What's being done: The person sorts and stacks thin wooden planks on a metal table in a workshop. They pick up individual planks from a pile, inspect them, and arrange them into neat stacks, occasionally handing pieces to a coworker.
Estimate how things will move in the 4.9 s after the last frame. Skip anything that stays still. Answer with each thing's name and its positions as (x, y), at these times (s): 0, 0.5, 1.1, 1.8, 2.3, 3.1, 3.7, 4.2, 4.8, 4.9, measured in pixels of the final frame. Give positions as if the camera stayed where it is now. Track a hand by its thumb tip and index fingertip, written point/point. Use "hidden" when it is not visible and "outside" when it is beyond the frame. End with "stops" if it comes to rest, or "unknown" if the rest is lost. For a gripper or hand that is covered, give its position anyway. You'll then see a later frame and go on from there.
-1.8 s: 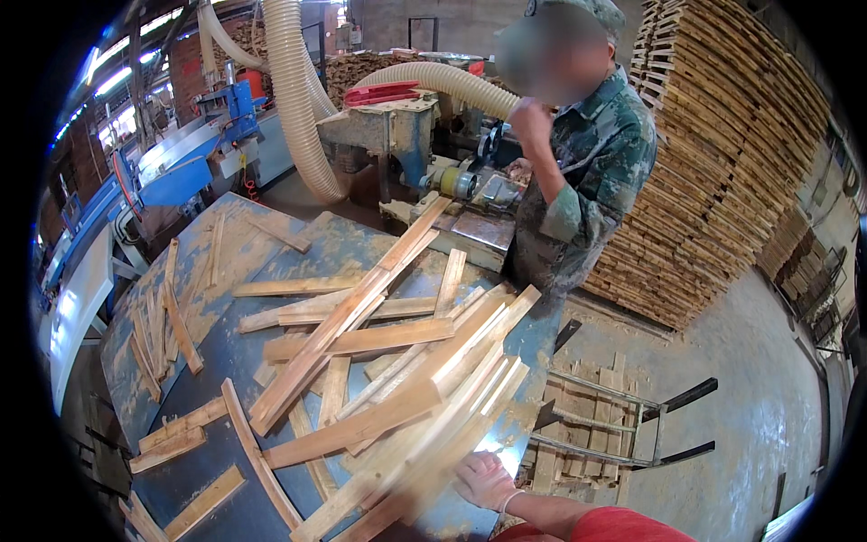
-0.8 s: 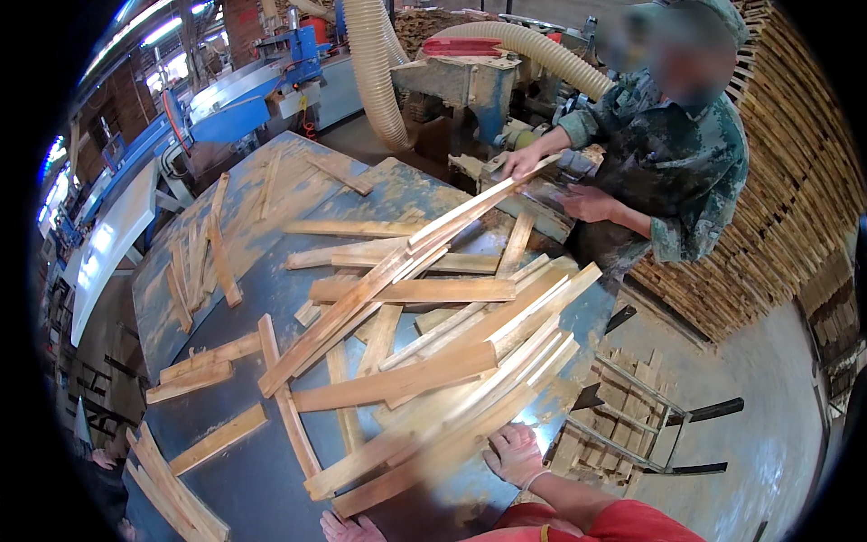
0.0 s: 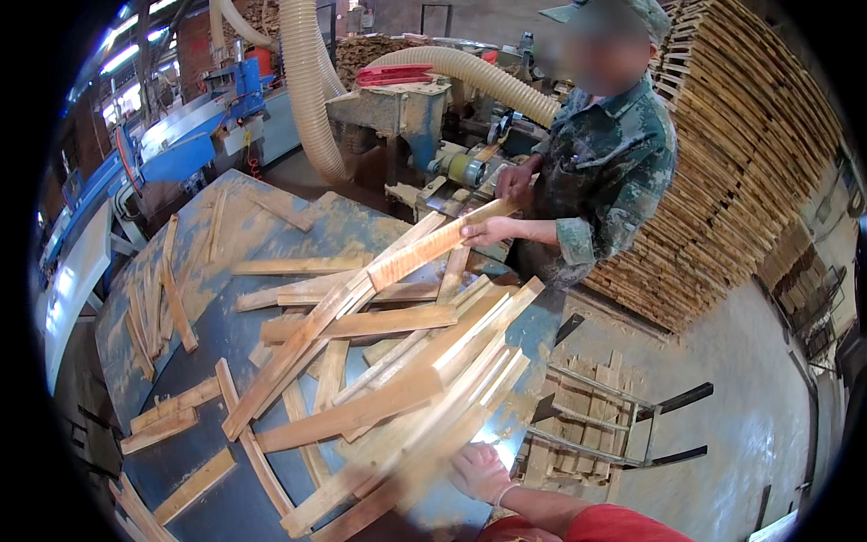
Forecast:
tan wooden plank: hidden hidden hidden hidden hidden (168, 541) (168, 541) (168, 541) (156, 526) (158, 526)
left hand: outside outside (337, 532)/(314, 531) outside outside outside outside outside outside unknown
right hand: (451, 476)/(453, 460) (451, 478)/(453, 459) (449, 481)/(451, 463) (450, 479)/(451, 460) (450, 474)/(453, 460) (457, 471)/(451, 442) outside outside outside outside

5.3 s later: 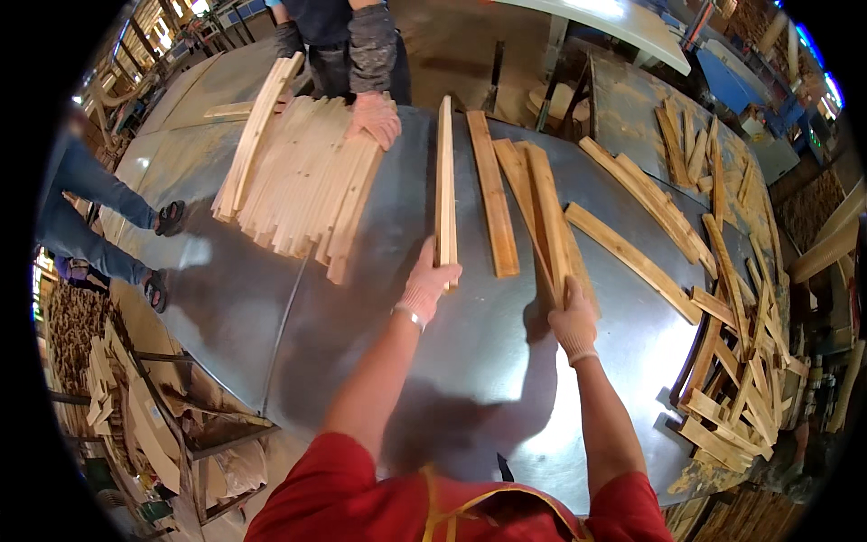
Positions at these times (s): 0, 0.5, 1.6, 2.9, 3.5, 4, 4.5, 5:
bundle of wooden planks: (446, 192) (434, 269) (419, 315) (420, 317) (415, 318) (428, 336) (456, 227) (424, 364)
reddish wooden plank: (493, 194) (493, 194) (527, 291) hidden hidden hidden hidden hidden
long wooden plank: (635, 260) (635, 260) (635, 260) (635, 260) (589, 257) hidden hidden hidden
left hand: (456, 273)/(440, 243) (436, 369)/(406, 325) (410, 379)/(395, 332) (420, 368)/(397, 325) (413, 372)/(392, 330) (419, 331)/(392, 310) (405, 309)/(377, 243) (376, 382)/(384, 360)
right hand: (551, 312)/(566, 280) (456, 322)/(476, 297) (540, 384)/(556, 361) (477, 377)/(477, 355) (595, 272)/(603, 255) (428, 346)/(449, 328) (443, 332)/(477, 270) (464, 408)/(473, 375)

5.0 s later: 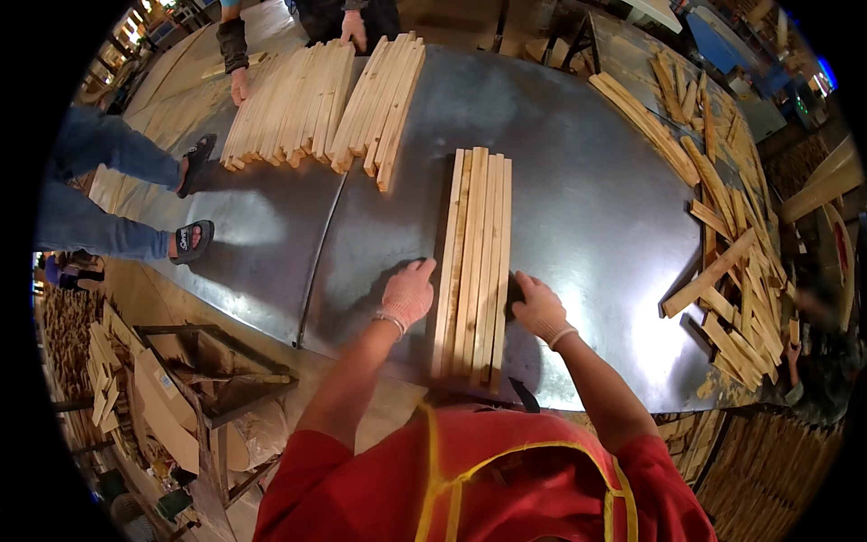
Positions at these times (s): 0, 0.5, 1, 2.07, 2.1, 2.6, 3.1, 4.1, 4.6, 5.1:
bundle of wooden planks: (474, 264) (476, 261) (464, 271) (471, 268) (470, 265) (467, 263) (464, 258) (474, 263) (422, 277) (439, 305)
left hand: (426, 287)/(432, 266) (450, 334)/(435, 312) (428, 335)/(438, 317) (428, 320)/(416, 298) (431, 320)/(419, 299) (453, 310)/(440, 304) (467, 318)/(462, 312) (458, 287)/(446, 275) (384, 322)/(389, 324) (483, 346)/(476, 316)
right hand: (516, 305)/(520, 274) (501, 315)/(510, 293) (497, 317)/(501, 294) (479, 324)/(492, 292) (479, 324)/(492, 291) (478, 323)/(491, 292) (483, 322)/(490, 292) (492, 295)/(493, 284) (403, 340)/(426, 322) (660, 298)/(683, 288)

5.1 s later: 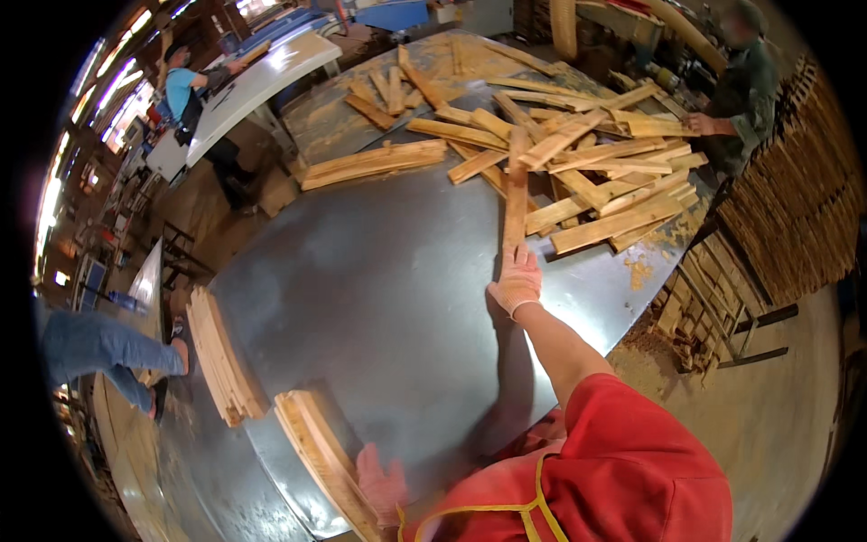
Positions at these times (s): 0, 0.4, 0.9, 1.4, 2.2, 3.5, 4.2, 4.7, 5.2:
bundle of wooden planks: (325, 461) (325, 461) (325, 461) (333, 464) (342, 471) stops
brown wooden plank: (516, 196) (427, 314) (370, 376) hidden hidden hidden hidden hidden hidden
pale wooden plank: (616, 224) (616, 224) (530, 284) (408, 398) hidden hidden hidden hidden hidden
knotty wooden plank: (564, 140) (564, 140) (564, 140) (564, 140) (564, 140) (412, 384) (401, 333) (382, 363) (390, 451)
rough wooden plank: hidden hidden hidden hidden hidden (466, 232) (440, 316) (425, 325) (422, 399)
tan wooden plank: hidden hidden hidden hidden hidden (513, 202) (513, 202) (448, 231) (404, 404)
left hand: (386, 466)/(366, 451) (475, 395)/(432, 377) (427, 441)/(416, 437) (384, 515)/(357, 515) (407, 439)/(370, 424) (472, 451)/(468, 450) (451, 426)/(410, 415) (441, 385)/(410, 374) (493, 461)/(464, 460)
right hand: (493, 282)/(504, 249) (571, 280)/(564, 250) (540, 294)/(528, 269) (383, 352)/(400, 360) (506, 230)/(509, 215) (495, 318)/(486, 295) (466, 376)/(450, 343) (494, 222)/(473, 200) (416, 411)/(415, 379)

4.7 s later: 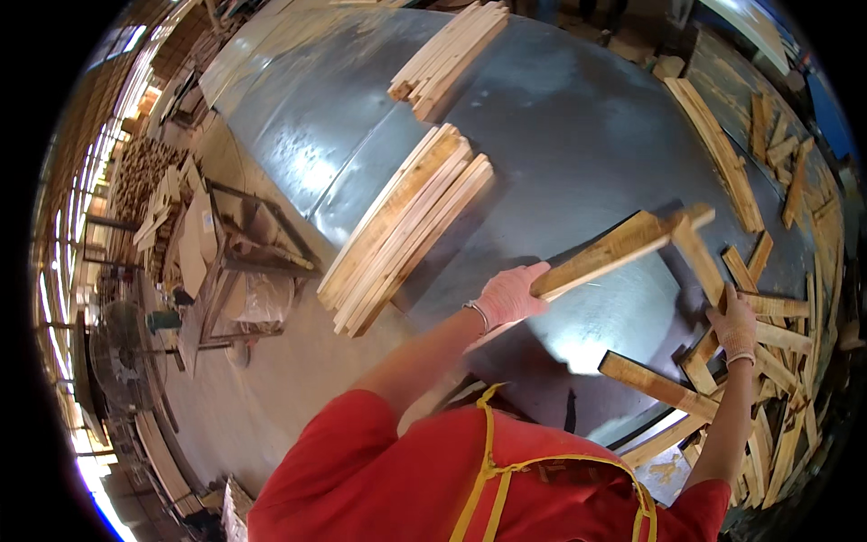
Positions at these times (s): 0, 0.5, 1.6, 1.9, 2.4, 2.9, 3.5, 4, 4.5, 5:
knotty wooden plank: (589, 264) (501, 288) hidden hidden hidden hidden hidden hidden hidden hidden
rough wooden plank: (603, 268) (522, 287) hidden hidden hidden hidden hidden hidden hidden hidden
tan wooden plank: (702, 268) (519, 278) hidden hidden hidden hidden hidden hidden hidden hidden
golden wooden plank: (661, 388) (661, 388) (661, 388) (688, 405) (622, 375) (581, 304) (480, 260) hidden hidden hidden
pale wooden plank: hidden hidden (765, 274) (765, 274) (765, 274) (681, 307) hidden hidden hidden hidden
pale wooden plank: hidden hidden hidden hidden (788, 401) (788, 401) (742, 366) (687, 354) (615, 356) (449, 271)
long wooden plank: hidden hidden hidden hidden (729, 423) (729, 423) (729, 423) (729, 423) (641, 408) (538, 334)
left hand: (544, 304)/(544, 265) (473, 381)/(463, 346) (372, 276)/(366, 247) (363, 274)/(360, 242) (518, 361)/(541, 322) (532, 356)/(536, 343) (432, 313)/(422, 288) (509, 343)/(519, 298) (564, 362)/(574, 345) (435, 328)/(428, 291)
right hand: (713, 313)/(729, 283) (507, 284)/(538, 269) (433, 273)/(460, 246) (584, 344)/(604, 308) (689, 315)/(699, 304) (646, 345)/(649, 340) (650, 355)/(677, 347) (638, 381)/(668, 365) (664, 386)/(689, 380) (547, 326)/(566, 308)

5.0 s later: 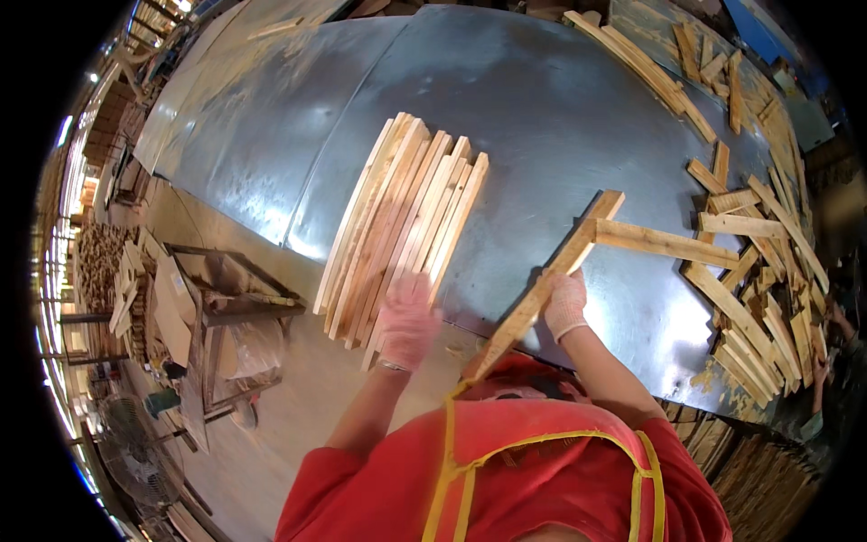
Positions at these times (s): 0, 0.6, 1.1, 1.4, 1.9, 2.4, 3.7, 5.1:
bundle of wooden planks: (400, 237) (413, 229) (443, 227) (443, 227) (416, 234) (425, 224) (419, 244) (503, 201)
long wooden plank: (545, 287) (653, 245) (660, 228) (609, 231) hidden hidden hidden hidden
pale wooden plank: (667, 244) (667, 244) (722, 295) (663, 291) (466, 235) hidden hidden hidden
pair of wooden planks: hidden (751, 206) (751, 206) (751, 206) (751, 206) (759, 202) (471, 259) hidden
left hand: (445, 310)/(428, 274) (438, 296)/(430, 261) (590, 257)/(585, 233) (549, 313)/(545, 297) (437, 317)/(421, 284) (507, 320)/(506, 275) (373, 282)/(352, 254) (589, 285)/(576, 264)
right hand: (550, 277)/(562, 256) (649, 292)/(660, 277) (713, 299)/(716, 284) (679, 261)/(666, 263) (456, 263)/(466, 250) (704, 177)/(698, 192) (501, 280)/(507, 268) (602, 309)/(598, 298)

